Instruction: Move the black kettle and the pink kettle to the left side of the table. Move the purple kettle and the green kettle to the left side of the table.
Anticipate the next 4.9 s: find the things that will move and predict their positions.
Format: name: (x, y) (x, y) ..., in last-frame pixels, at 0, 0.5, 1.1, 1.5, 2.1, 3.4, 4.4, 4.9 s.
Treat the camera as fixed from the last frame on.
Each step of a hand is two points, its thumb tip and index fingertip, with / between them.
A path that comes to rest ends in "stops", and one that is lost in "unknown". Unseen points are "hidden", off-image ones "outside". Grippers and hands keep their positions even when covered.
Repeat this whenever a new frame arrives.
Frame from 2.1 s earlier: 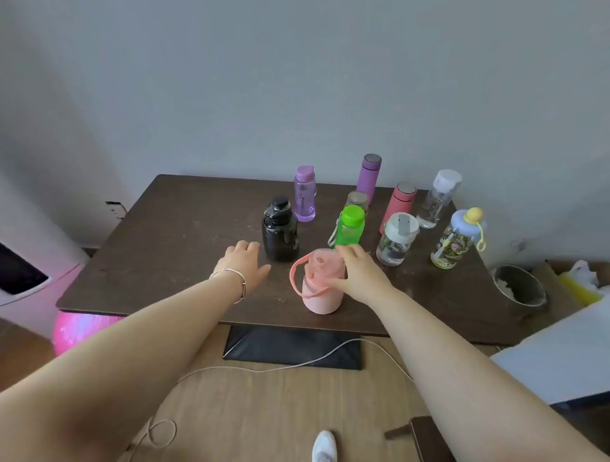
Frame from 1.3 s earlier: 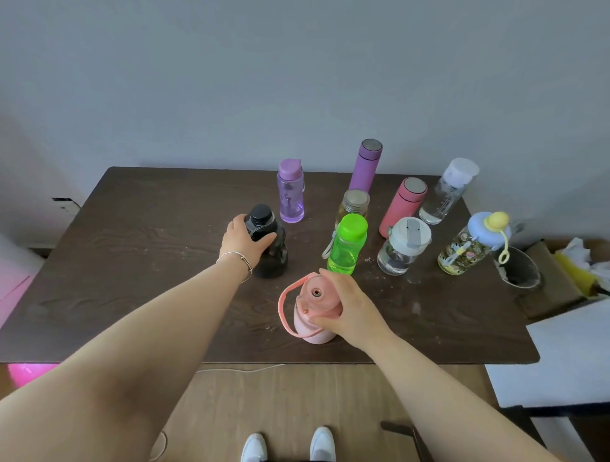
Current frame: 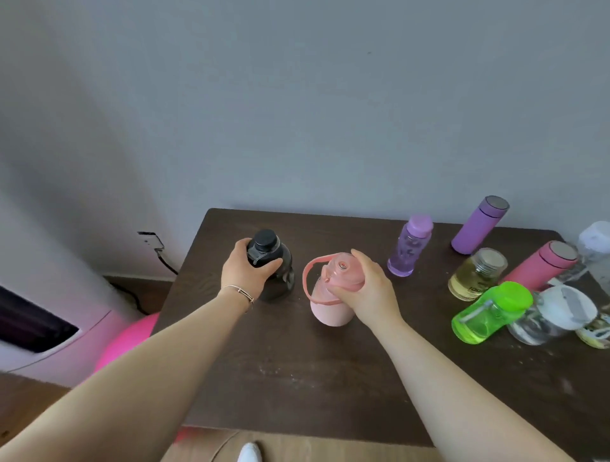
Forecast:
black kettle bottle: (271, 264) (223, 221) (238, 200) stops
pink kettle with handle: (335, 290) (282, 238) (279, 204) (283, 210) stops
green bottle: (491, 312) (491, 312) (491, 312) (491, 312) (491, 312) (491, 312) (486, 309) (490, 297)
left hand: (278, 259)/(256, 241) (229, 216)/(212, 201) (242, 194)/(227, 184) (244, 192)/(229, 182) (237, 205)/(222, 179) (393, 265)/(389, 225) (421, 248)/(416, 213) (413, 244)/(404, 211)
right hand: (329, 287)/(351, 249) (273, 229)/(297, 201) (271, 197)/(289, 175) (274, 202)/(292, 181) (276, 200)/(290, 180) (464, 293)/(486, 269) (485, 296)/(521, 280) (488, 284)/(525, 266)

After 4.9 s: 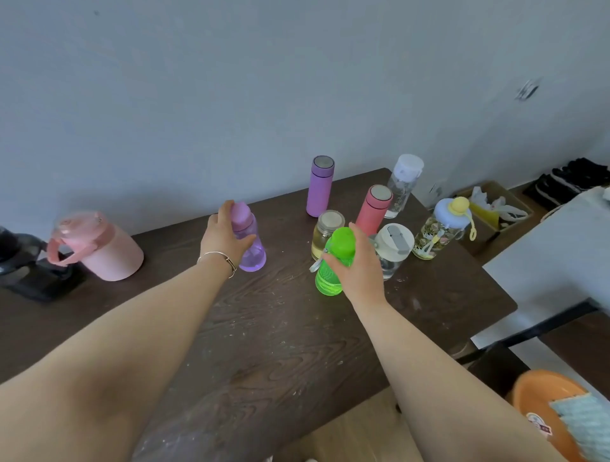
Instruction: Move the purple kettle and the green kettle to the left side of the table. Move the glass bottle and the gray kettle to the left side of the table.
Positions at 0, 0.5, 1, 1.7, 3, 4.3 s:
translucent purple bottle: (247, 236) (158, 283) (10, 322) outside (12, 310) (12, 310)
green bottle: (335, 261) (267, 258) (167, 270) (98, 284) (105, 286) (105, 286)
left hand: (252, 236)/(232, 203) (162, 283)/(126, 247) (10, 323)/outside outside (3, 330)/outside (213, 367)/(200, 316)
right hand: (324, 254)/(350, 224) (248, 261)/(271, 217) (116, 280)/(143, 227) (31, 296)/(50, 255) (82, 314)/(81, 258) (310, 363)/(327, 315)

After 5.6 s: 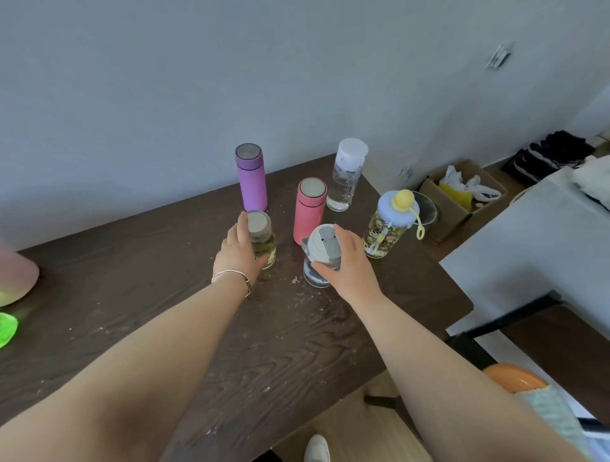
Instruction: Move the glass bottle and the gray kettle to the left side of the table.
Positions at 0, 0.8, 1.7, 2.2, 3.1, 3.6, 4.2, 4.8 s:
glass bottle with metal lid: (260, 239) (254, 243) (17, 384) outside outside outside outside outside
clear kettle with gray lid: (323, 254) (324, 257) (163, 312) outside outside outside outside outside
left hand: (269, 255)/(243, 214) (268, 255)/(241, 228) (48, 397)/outside outside outside outside outside outside
right hand: (315, 265)/(334, 227) (309, 263)/(342, 228) (117, 357)/(157, 280) outside outside outside outside outside

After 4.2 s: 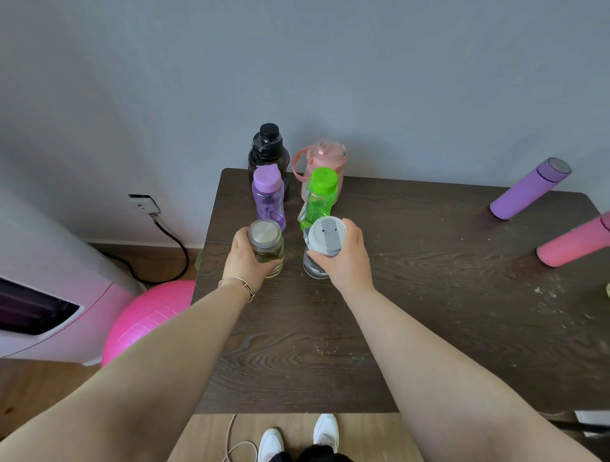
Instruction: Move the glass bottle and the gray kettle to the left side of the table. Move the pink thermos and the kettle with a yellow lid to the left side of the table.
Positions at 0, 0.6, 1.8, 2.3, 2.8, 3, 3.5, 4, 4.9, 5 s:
pink thermos: (575, 242) (575, 242) (575, 242) (575, 242) (575, 242) (578, 240) (578, 241) (581, 257) (428, 301) (401, 304)
patterned kettle with yellow and blue lid: outside outside outside outside outside outside outside outside (525, 322) (498, 324)
left hand: (281, 262)/(252, 232) (272, 267)/(255, 223) (588, 305)/outside outside outside outside outside outside (463, 326)/(448, 275) (433, 329)/(417, 277)
right hand: (310, 253)/(340, 221) (328, 266)/(353, 226) outside outside outside outside outside outside (551, 331)/(590, 305) (518, 333)/(557, 304)

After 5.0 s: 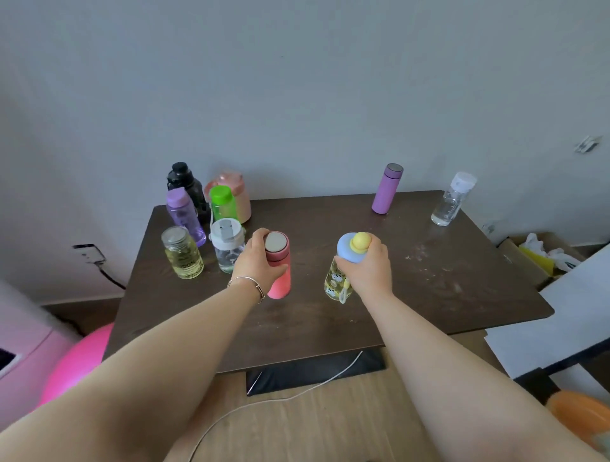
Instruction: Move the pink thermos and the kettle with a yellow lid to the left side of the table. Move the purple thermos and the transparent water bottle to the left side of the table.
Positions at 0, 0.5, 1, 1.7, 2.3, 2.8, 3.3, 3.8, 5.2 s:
pink thermos: (277, 265) (188, 277) (171, 281) (173, 279) stops
patterned kettle with yellow and blue lid: (346, 267) (261, 273) (226, 270) stops
left hand: (285, 267)/(269, 233) (190, 278)/(173, 245) (171, 281)/(153, 253) (174, 280)/(156, 251) (167, 271)/(149, 242) (237, 240)/(229, 207) (374, 238)/(364, 209) (411, 213)/(402, 189) (401, 185)/(387, 177)
right hand: (337, 257)/(362, 237) (246, 266)/(274, 242) (208, 267)/(232, 241) (203, 275)/(228, 245) (220, 274)/(245, 236) (295, 256)/(314, 221) (429, 252)/(446, 222) (466, 234)/(482, 210) (451, 185)/(469, 174)

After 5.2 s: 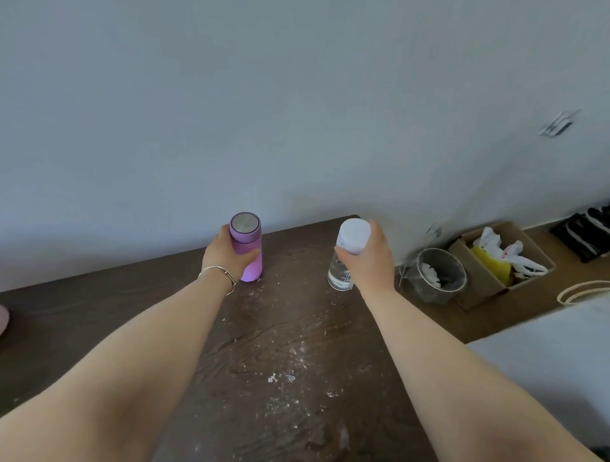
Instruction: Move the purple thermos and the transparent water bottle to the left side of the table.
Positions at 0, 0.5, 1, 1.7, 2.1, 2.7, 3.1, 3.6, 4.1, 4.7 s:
purple thermos: (247, 247) (244, 260) (200, 323) outside outside outside outside outside outside outside
transparent bottle with white cap: (347, 254) (335, 259) (313, 341) outside outside outside outside outside outside outside
left hand: (257, 250)/(238, 234) (253, 267)/(234, 246) (206, 338)/(188, 308) outside outside outside outside outside outside outside
right hand: (337, 248)/(369, 222) (321, 253)/(361, 224) (289, 345)/(344, 299) outside outside outside outside outside outside outside

